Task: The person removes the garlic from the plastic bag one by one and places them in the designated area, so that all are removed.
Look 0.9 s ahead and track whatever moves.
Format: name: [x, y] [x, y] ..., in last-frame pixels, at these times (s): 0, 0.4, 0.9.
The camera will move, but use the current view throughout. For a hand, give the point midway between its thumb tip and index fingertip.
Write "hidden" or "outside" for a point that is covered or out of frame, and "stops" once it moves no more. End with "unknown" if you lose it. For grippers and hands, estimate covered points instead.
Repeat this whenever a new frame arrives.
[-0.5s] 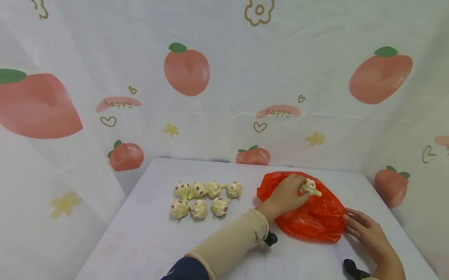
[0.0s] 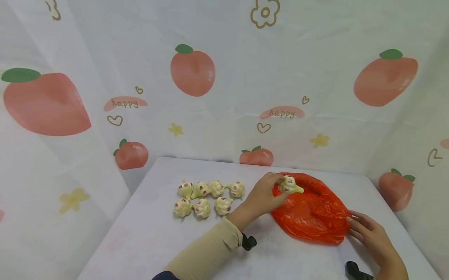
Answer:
white garlic bulb with purple spots: [289, 185] [262, 188] [244, 196]
left hand: [287, 188] [259, 192] [242, 199]

